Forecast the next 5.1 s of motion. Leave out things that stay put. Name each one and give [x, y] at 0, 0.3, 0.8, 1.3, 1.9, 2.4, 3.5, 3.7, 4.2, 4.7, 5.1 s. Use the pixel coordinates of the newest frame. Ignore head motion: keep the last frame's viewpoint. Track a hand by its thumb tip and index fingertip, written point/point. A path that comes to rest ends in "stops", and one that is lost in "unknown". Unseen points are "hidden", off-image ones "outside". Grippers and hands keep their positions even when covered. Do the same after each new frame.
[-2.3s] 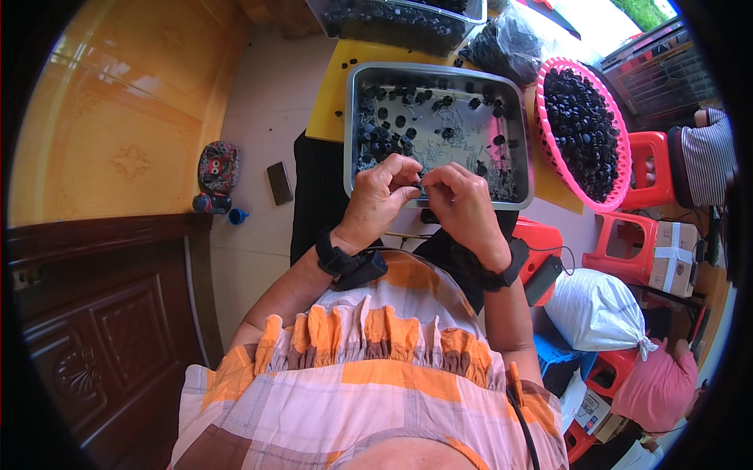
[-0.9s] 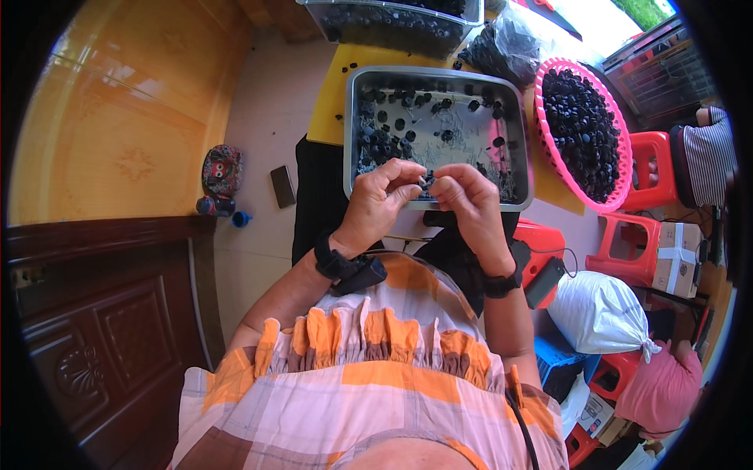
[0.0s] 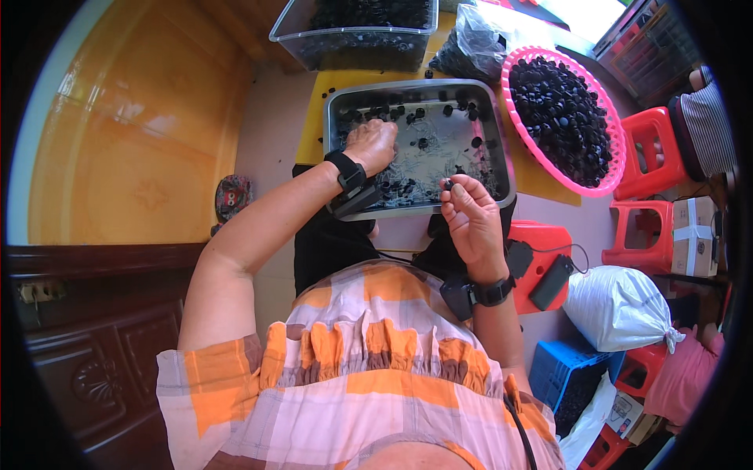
small black plastic wheel: [449, 184] [449, 175] [428, 183] [415, 196] [406, 201] [405, 202] [406, 200] [406, 202] [406, 206] [456, 170] hidden
round black plastic cap: hidden hidden [418, 180] [401, 194] [400, 200] [401, 201] [402, 199] [401, 201] [403, 206] [454, 170] hidden
left hand: [392, 149]/[386, 140] [429, 165]/[427, 155] [416, 190]/[422, 172] [391, 195]/[404, 185] [393, 202]/[405, 192] [398, 207]/[406, 195] [403, 210]/[408, 194] [402, 210]/[409, 195] [403, 215]/[410, 198] [403, 208]/[398, 164] [378, 191]/[377, 170]
right hand: [459, 187]/[456, 178] [460, 178]/[457, 169] [434, 188]/[434, 179] [417, 201]/[419, 192] [408, 207]/[411, 197] [414, 202]/[411, 198] [417, 199]/[416, 201] [417, 199]/[416, 202] [414, 205]/[417, 206] [471, 170]/[473, 166] [508, 155]/[511, 146]

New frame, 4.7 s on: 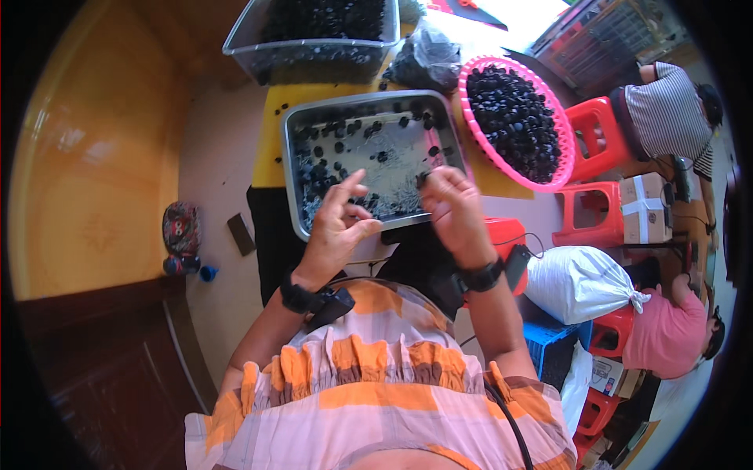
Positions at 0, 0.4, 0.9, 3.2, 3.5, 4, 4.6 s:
small black plastic wheel: hidden hidden hidden [360, 202] [360, 203] [372, 211] hidden
left hand: [374, 222]/[365, 178] [346, 207]/[341, 185] [344, 209]/[343, 190] [360, 208]/[357, 198] [360, 210]/[359, 199] [363, 220]/[366, 211] [382, 233]/[383, 222]
right hand: [438, 179]/[439, 174] [470, 161]/[472, 152] [380, 203]/[381, 190] [383, 198]/[378, 190] [376, 204]/[369, 198] [381, 216]/[382, 202] [390, 226]/[397, 216]

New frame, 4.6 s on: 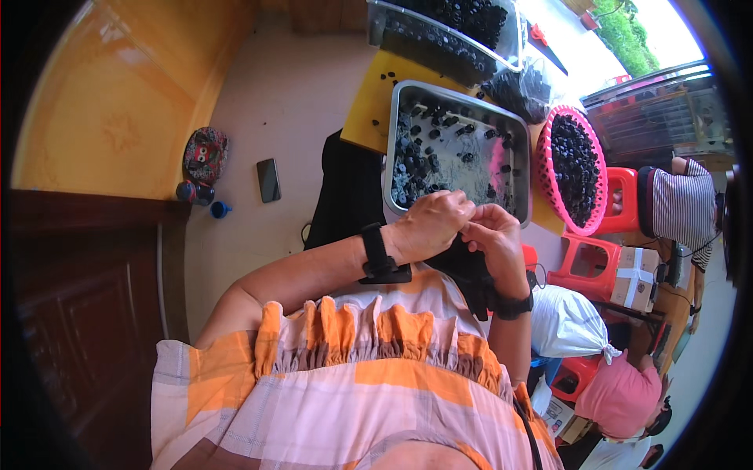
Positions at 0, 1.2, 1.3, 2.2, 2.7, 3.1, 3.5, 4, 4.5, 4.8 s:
small black plastic wheel: hidden [456, 219] [458, 219] [486, 217] [500, 216] [506, 205] [485, 197] [467, 204] [468, 206] [461, 206]
round black plastic cap: [467, 157] [467, 157] [467, 157] [467, 157] [467, 157] [464, 159] [475, 190] [462, 201] stops
left hand: [457, 227]/[464, 218] [451, 219]/[455, 213] [455, 220]/[458, 214] [483, 222]/[489, 212] [463, 165]/[464, 150] [461, 163]/[466, 152] [475, 201]/[479, 186] [458, 208]/[463, 196] [448, 201]/[455, 194] [449, 205]/[455, 196]
right hand: [466, 223]/[472, 216] [466, 223]/[464, 220] [467, 222]/[466, 220] [489, 222]/[487, 223] [507, 221]/[506, 213] [516, 208]/[511, 201] [493, 202]/[491, 194] [473, 209]/[472, 201] [470, 211]/[472, 204] [465, 212]/[466, 207]

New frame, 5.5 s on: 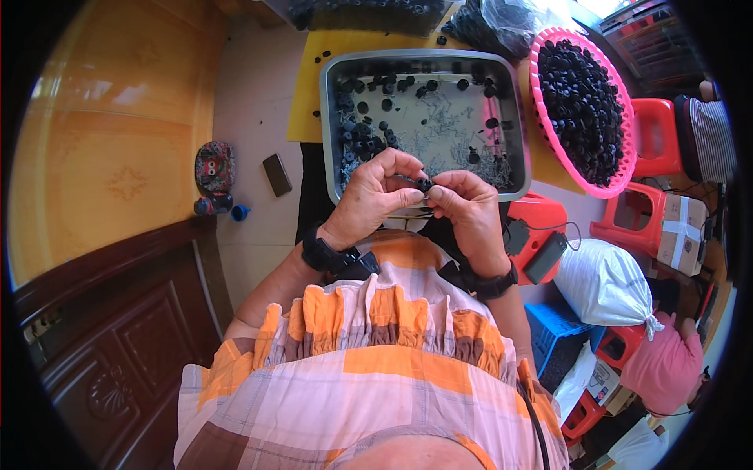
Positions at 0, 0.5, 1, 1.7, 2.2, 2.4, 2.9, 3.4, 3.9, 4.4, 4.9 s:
small black plastic wheel: [427, 186] [427, 182] [426, 187] [426, 189] [428, 178] [489, 147] hidden hidden hidden hidden hidden
round black plastic cap: [424, 184] [424, 182] [424, 187] [423, 189] [427, 178] [489, 147] hidden hidden hidden hidden hidden
small black plastic wheel: hidden hidden hidden hidden hidden hidden hidden [428, 162] [413, 162] [419, 165] [426, 172]
left hand: [419, 194]/[419, 170] [421, 192]/[420, 159] [417, 191]/[427, 159] [419, 193]/[421, 166] [422, 185]/[423, 156] [416, 169]/[411, 131] [401, 163]/[399, 143] [421, 178]/[423, 159] [414, 171]/[416, 157] [416, 170]/[422, 160] [422, 177]/[431, 171]
right hand: [434, 188]/[434, 182] [439, 183]/[436, 183] [434, 190]/[434, 189] [438, 188]/[439, 186] [438, 179]/[443, 178] [504, 150]/[506, 149] [509, 153]/[514, 142] [438, 166]/[440, 160] [447, 169]/[453, 164] [440, 162]/[440, 154] [434, 171]/[436, 166]

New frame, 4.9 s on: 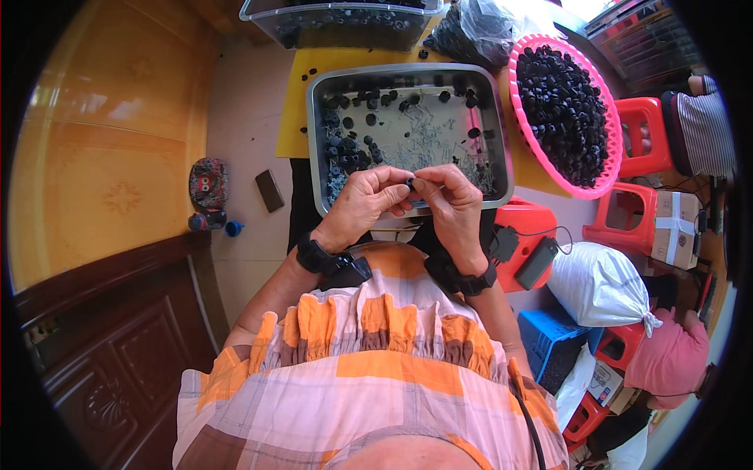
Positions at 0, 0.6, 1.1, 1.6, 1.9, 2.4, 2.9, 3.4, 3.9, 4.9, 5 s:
round black plastic cap: hidden hidden hidden [403, 176] [394, 188] [389, 190] [393, 188] [399, 188] stops
left hand: [406, 188]/[415, 182] [363, 149]/[363, 137] [372, 154]/[379, 144] [409, 185]/[411, 173] [402, 196]/[402, 182] [398, 201]/[396, 186] [398, 200]/[394, 178] [394, 197]/[397, 180] stops
right hand: [418, 182]/[419, 177] [424, 186]/[427, 182] [418, 189]/[421, 185] [426, 173]/[425, 170] [415, 185]/[417, 182] [415, 189]/[408, 185] [413, 194]/[409, 184] [423, 193]/[418, 177] [421, 194]/[422, 183] [411, 199]/[411, 189] [411, 199]/[414, 190]

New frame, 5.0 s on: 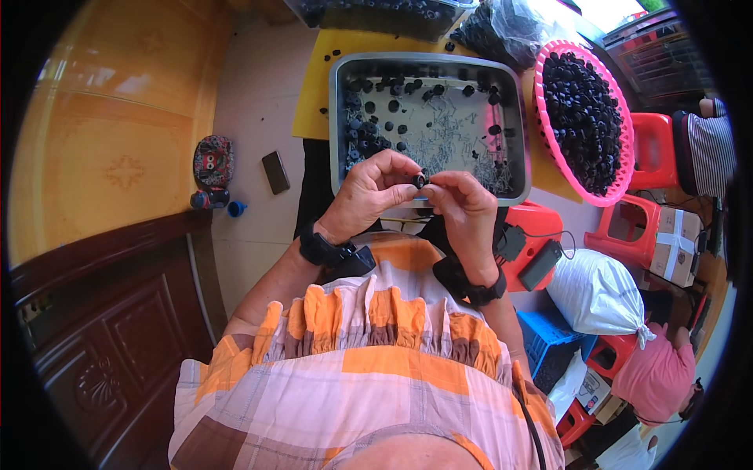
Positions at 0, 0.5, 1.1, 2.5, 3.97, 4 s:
left hand: [413, 189]/[418, 173] [417, 194]/[422, 172] [420, 196]/[428, 161] [401, 170]/[402, 150] [391, 145]/[392, 126] [395, 143]/[398, 124]
right hand: [430, 190]/[434, 180] [437, 185]/[434, 183] [438, 185]/[436, 189] [579, 138]/[595, 123] [500, 182]/[503, 170] [482, 184]/[487, 175]

